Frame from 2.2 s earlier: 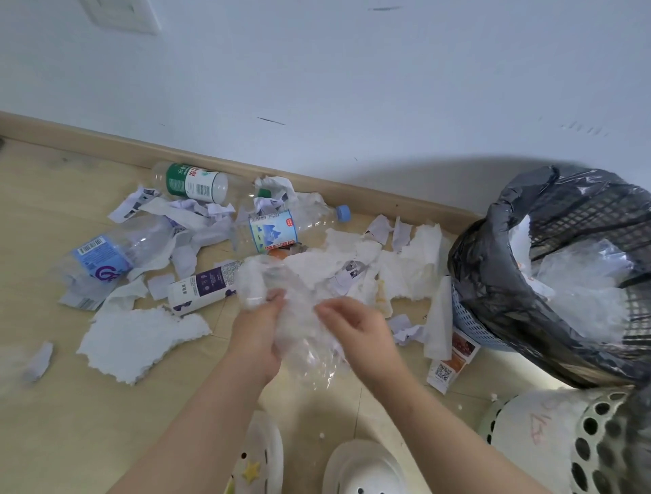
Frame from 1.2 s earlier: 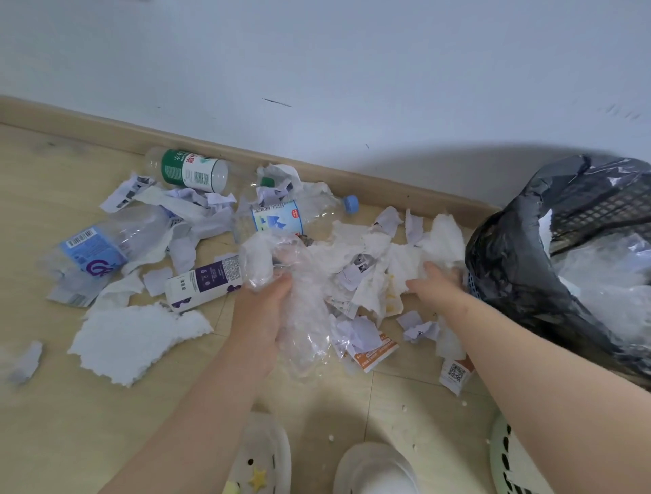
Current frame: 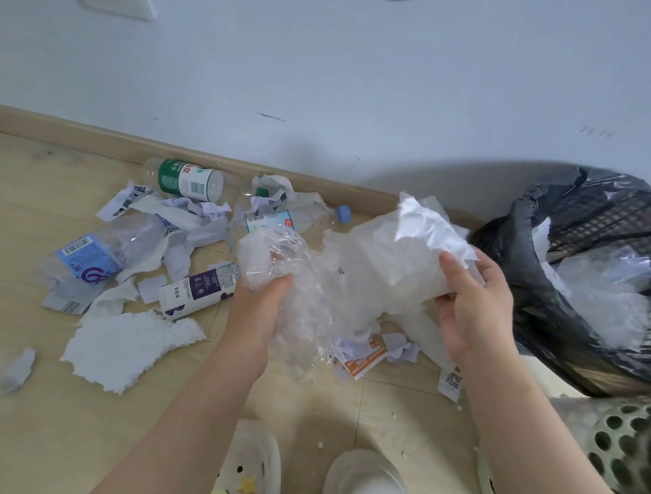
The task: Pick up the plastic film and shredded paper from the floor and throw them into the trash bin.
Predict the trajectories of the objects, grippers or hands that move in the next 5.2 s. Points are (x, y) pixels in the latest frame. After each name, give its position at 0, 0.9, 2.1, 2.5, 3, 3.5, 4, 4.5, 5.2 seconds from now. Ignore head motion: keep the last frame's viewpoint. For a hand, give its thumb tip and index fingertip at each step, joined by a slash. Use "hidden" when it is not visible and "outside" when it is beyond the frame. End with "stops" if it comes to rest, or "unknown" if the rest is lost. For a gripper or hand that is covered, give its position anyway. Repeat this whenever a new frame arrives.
clear crumpled plastic film: (292, 297) (304, 297) (585, 259) (580, 300) (623, 250) hidden hidden hidden hidden
translucent white plastic sheet: (407, 255) (355, 273) (595, 243) (558, 247) (592, 269) hidden hidden hidden hidden
crumpled white paper scraps: hidden hidden hidden hidden hidden hidden (279, 321) (274, 288) (253, 302)
left hand: (290, 274)/(281, 264) (315, 267)/(321, 275) (556, 273)/(555, 257) (527, 263)/(524, 245) (298, 232)/(314, 227) (288, 306)/(295, 288) (264, 308)/(277, 305) (259, 282)/(266, 277) (228, 288)/(248, 273)
right hand: (442, 250)/(458, 242) (317, 296)/(316, 291) (566, 285)/(556, 241) (538, 284)/(519, 272) (339, 198)/(333, 191) (327, 310)/(312, 274) (338, 383)/(318, 325) (340, 278)/(336, 286) (302, 287)/(307, 249)

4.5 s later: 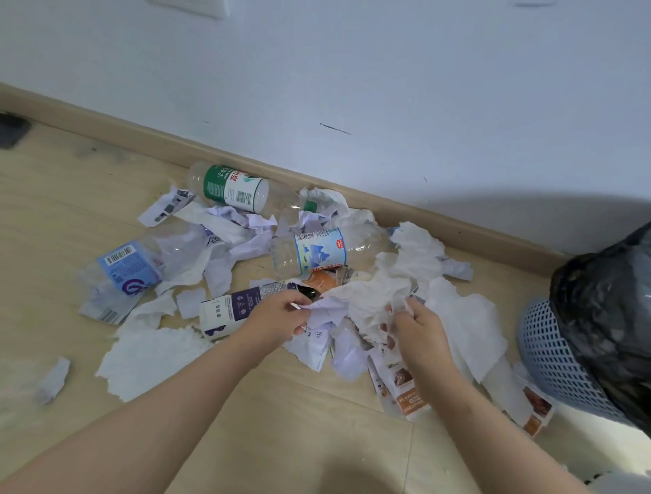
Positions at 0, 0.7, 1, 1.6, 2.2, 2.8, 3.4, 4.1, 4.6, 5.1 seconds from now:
crumpled white paper scraps: (321, 316) (300, 331) (299, 337) (320, 368) (321, 320) (325, 414) (310, 360) (323, 333) (336, 339) (347, 305)
bunch of printed paper scraps: hidden hidden hidden hidden (386, 414) (387, 421) (397, 419) (400, 395) (469, 411) (492, 350)
left hand: (306, 308)/(313, 302) (273, 312)/(296, 298) (284, 310)/(292, 296) (312, 397)/(321, 352) (349, 308)/(336, 282) (316, 457)/(324, 412) (322, 364)/(315, 364) (342, 330)/(338, 331) (357, 331)/(354, 339) (346, 309)/(361, 321)
right hand: (399, 314)/(398, 325) (354, 319)/(359, 275) (349, 325)/(349, 287) (411, 289)/(409, 286) (340, 325)/(339, 314) (387, 382)/(374, 363) (373, 429)/(393, 383) (391, 374)/(399, 376) (441, 406)/(480, 396) (460, 333)/(463, 331)

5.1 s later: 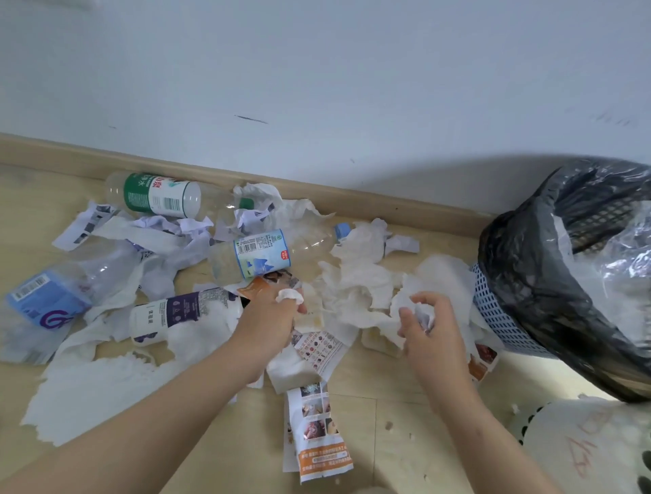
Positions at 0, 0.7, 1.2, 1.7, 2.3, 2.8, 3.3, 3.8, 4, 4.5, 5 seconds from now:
crumpled white paper scraps: (290, 297) (641, 213) (598, 250) hidden hidden hidden hidden hidden hidden hidden hidden
bunch of printed paper scraps: (419, 316) outside (650, 311) (636, 326) (623, 278) stops
torn leaflet with rows of small icons: (319, 348) (319, 348) (319, 348) (319, 348) (319, 348) (319, 348) (319, 348) (303, 335) (305, 324) (260, 310) (288, 282)
small crumpled white paper scrap: (403, 244) (403, 244) (403, 244) (403, 244) (403, 244) (403, 244) (398, 263) (372, 251) hidden hidden hidden
left hand: (291, 302)/(305, 311) outside/(634, 190) (578, 260)/(574, 231) (586, 259)/(586, 250) (301, 224)/(320, 222) (278, 301)/(288, 280) (264, 350)/(272, 298) (245, 289)/(258, 281) (264, 274)/(266, 273) (268, 243)/(289, 251) (265, 260)/(268, 256)
right hand: (402, 305)/(404, 303) outside (602, 282)/(575, 279) (544, 274)/(554, 269) (356, 196)/(346, 199) (363, 273)/(362, 265) (396, 265)/(397, 263) (373, 254)/(370, 242) (332, 280)/(338, 267) (272, 300)/(290, 261) (317, 253)/(321, 262)

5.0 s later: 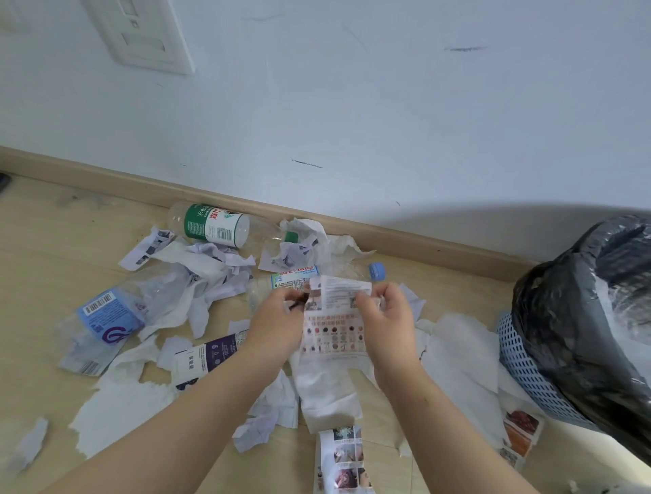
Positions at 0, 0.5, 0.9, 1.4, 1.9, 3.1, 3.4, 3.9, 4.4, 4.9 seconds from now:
torn leaflet with rows of small icons: (334, 321) (382, 289) (494, 265) (575, 282) (644, 296) stops
small crumpled white paper scrap: hidden hidden hidden (579, 287) outside stops
leaflet strip with QR code: (518, 438) (518, 438) (518, 438) (518, 438) (518, 438) (465, 336) (461, 332) (486, 336) (350, 321) (308, 353)
jagged white foam sheet: hidden hidden (468, 379) (468, 379) (468, 379) (408, 294) (403, 303) (444, 436) stops
left hand: (309, 295)/(313, 291) (371, 248)/(374, 230) (473, 208)/(484, 207) (474, 257)/(487, 254) (413, 333)/(426, 321) (369, 331)/(372, 300) (368, 324)/(362, 290) (360, 338)/(363, 321) (379, 318)/(360, 279) (284, 334)/(303, 330)
right hand: (361, 293)/(366, 303) (426, 258)/(432, 239) (520, 189)/(559, 216) (562, 311)/(572, 315) (480, 374)/(460, 365) (499, 331)/(501, 349) (489, 339)/(500, 352) (501, 328)/(508, 330) (363, 318)/(355, 321) (415, 384)/(412, 370)

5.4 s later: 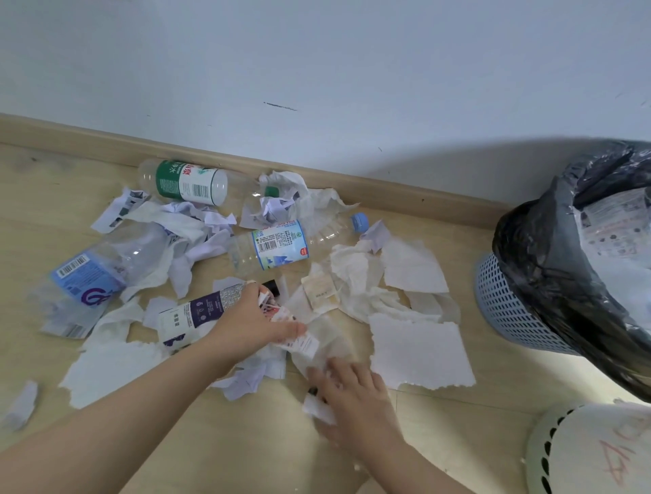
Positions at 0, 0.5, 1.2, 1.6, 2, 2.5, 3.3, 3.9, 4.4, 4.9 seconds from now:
leaflet strip with QR code: (285, 324) (275, 304) (277, 285) (265, 283) (260, 283) (279, 276) (333, 223) hidden hidden hidden
orange and white leaflet with photos: (320, 404) (374, 330) (299, 298) (284, 298) (276, 301) (295, 294) hidden hidden hidden (608, 240)
white tissue piece: (413, 266) (413, 266) (413, 266) (403, 264) (444, 262) (441, 245) (352, 219) outside outside (615, 196)
left hand: (308, 322)/(277, 303) (290, 316)/(288, 311) (305, 288)/(294, 278) (291, 289)/(282, 277) (282, 292)/(275, 281) (303, 284)/(294, 267) (325, 196)/(359, 205) (413, 178)/(422, 180) (407, 224)/(413, 223) (349, 288)/(354, 273)
right hand: (310, 462)/(308, 389) (365, 305)/(380, 324) (364, 293)/(353, 274) (404, 267)/(397, 270) (452, 240)/(475, 235) (431, 230)/(434, 234) (326, 233)/(327, 221) outside (569, 190)/(619, 205) (376, 312)/(375, 278)

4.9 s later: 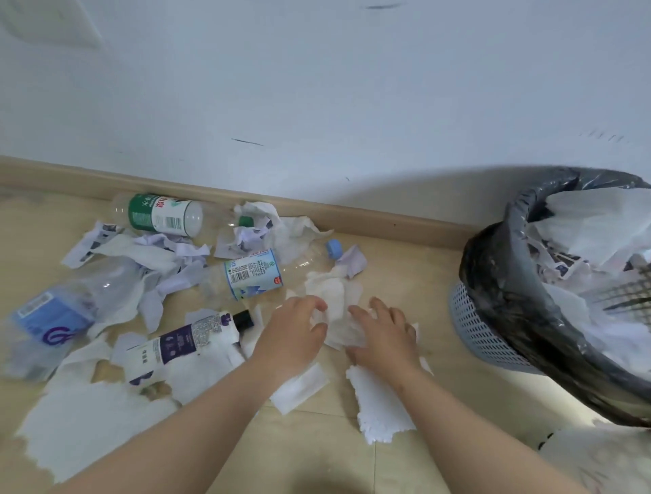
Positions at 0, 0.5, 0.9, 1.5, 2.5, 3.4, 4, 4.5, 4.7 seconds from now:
white printed sachet: (299, 387) (299, 374) (290, 333) (261, 292) (301, 309) stops
crumpled white tissue: (203, 372) (203, 372) (203, 372) (203, 372) (221, 382) (238, 371) (246, 358) (260, 359) (267, 360)
thin white tissue sheet: (341, 306) (379, 288) (371, 315) (356, 308) (348, 314) (344, 317) (386, 334) (385, 365) (385, 344)
left hand: (322, 317)/(327, 301) (285, 423)/(297, 359) (286, 322)/(279, 330) (225, 229)/(252, 234) (226, 358)/(230, 358) (266, 329)/(255, 330) (264, 308)/(257, 306) (273, 321)/(275, 311) (278, 321)/(283, 313)
right hand: (353, 339)/(351, 303) (384, 294)/(389, 296) (379, 327)/(392, 303) (332, 329)/(341, 296) (365, 321)/(349, 293) (337, 327)/(350, 287) (400, 309)/(392, 291) (382, 333)/(389, 337) (375, 296)/(387, 311)

